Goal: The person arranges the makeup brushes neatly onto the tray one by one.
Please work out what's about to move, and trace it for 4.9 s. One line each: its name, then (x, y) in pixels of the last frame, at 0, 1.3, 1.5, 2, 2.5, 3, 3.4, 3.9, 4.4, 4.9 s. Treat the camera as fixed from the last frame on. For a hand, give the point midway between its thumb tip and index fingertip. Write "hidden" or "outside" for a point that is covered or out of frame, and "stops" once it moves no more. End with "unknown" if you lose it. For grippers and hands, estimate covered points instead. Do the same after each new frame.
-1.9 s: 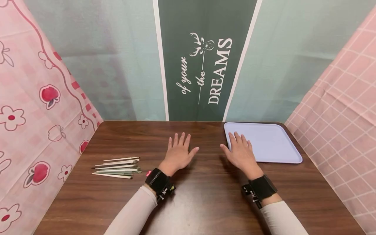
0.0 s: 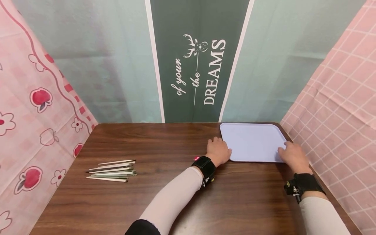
lavender plastic tray: (256, 142) (255, 142) (254, 143) (250, 145) (244, 147) (238, 149) (231, 152) (223, 155) (216, 159) (208, 163)
left hand: (231, 149) (230, 154) (229, 154) (225, 156) (218, 160) (210, 164) (201, 168) (193, 171) (184, 175) (174, 179)
right hand: (290, 147) (301, 156) (301, 156) (297, 158) (292, 162) (286, 164) (279, 167) (271, 170) (263, 173) (256, 178)

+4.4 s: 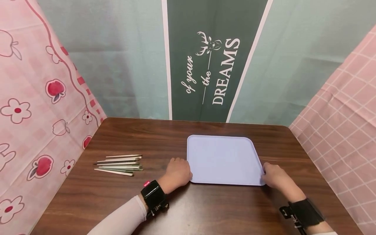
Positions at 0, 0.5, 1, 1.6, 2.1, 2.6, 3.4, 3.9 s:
lavender plastic tray: (223, 160) (215, 163) (208, 166) (202, 167) stops
left hand: (190, 174) (180, 177) (171, 180) (164, 180) (162, 180) (161, 181) (153, 179) (142, 182)
right hand: (271, 177) (263, 181) (256, 184) (248, 186) (247, 187) stops

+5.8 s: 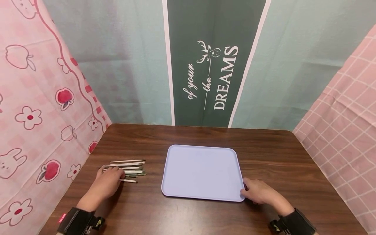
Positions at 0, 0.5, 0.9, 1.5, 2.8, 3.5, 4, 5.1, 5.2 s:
white makeup brush: (119, 180) (120, 181) (123, 180) (132, 177) (157, 177) (171, 174) (182, 173) (203, 171) (205, 172)
left hand: (123, 182) (124, 183) (127, 182) (135, 180) (162, 175) (174, 172) (185, 169) (207, 169) (208, 169)

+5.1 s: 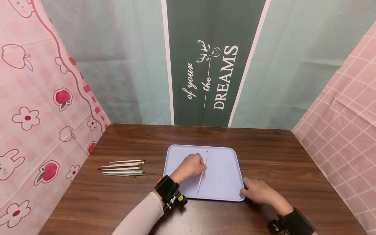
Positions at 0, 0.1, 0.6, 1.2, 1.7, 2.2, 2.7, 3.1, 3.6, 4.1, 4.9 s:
white makeup brush: (203, 171) (205, 172) (212, 172) (220, 172) (226, 172) (229, 172) (232, 173) stops
left hand: (206, 169) (208, 169) (216, 169) (224, 172) (231, 172) (234, 172) (236, 172) (238, 172) (238, 172) (239, 170) (228, 166)

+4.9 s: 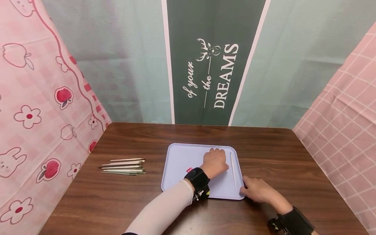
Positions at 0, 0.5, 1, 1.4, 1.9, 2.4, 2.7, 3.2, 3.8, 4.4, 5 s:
left hand: (228, 165) (217, 167) (204, 167) (193, 167) (178, 168) (166, 169) (158, 171) (145, 172) (133, 175) (127, 179) (126, 177)

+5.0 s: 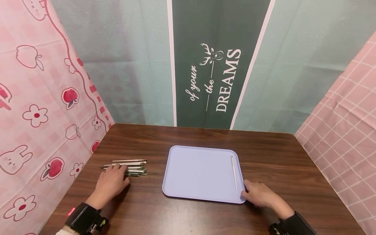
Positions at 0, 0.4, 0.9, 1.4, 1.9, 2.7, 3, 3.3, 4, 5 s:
green makeup brush: (123, 174) (123, 174) (123, 175) (124, 175) (127, 174) (139, 170) (146, 172) (153, 175) (166, 173) (184, 172)
left hand: (128, 177) (127, 179) (127, 177) (128, 178) (130, 176) (142, 170) (151, 171) (159, 171) (170, 168) (187, 165)

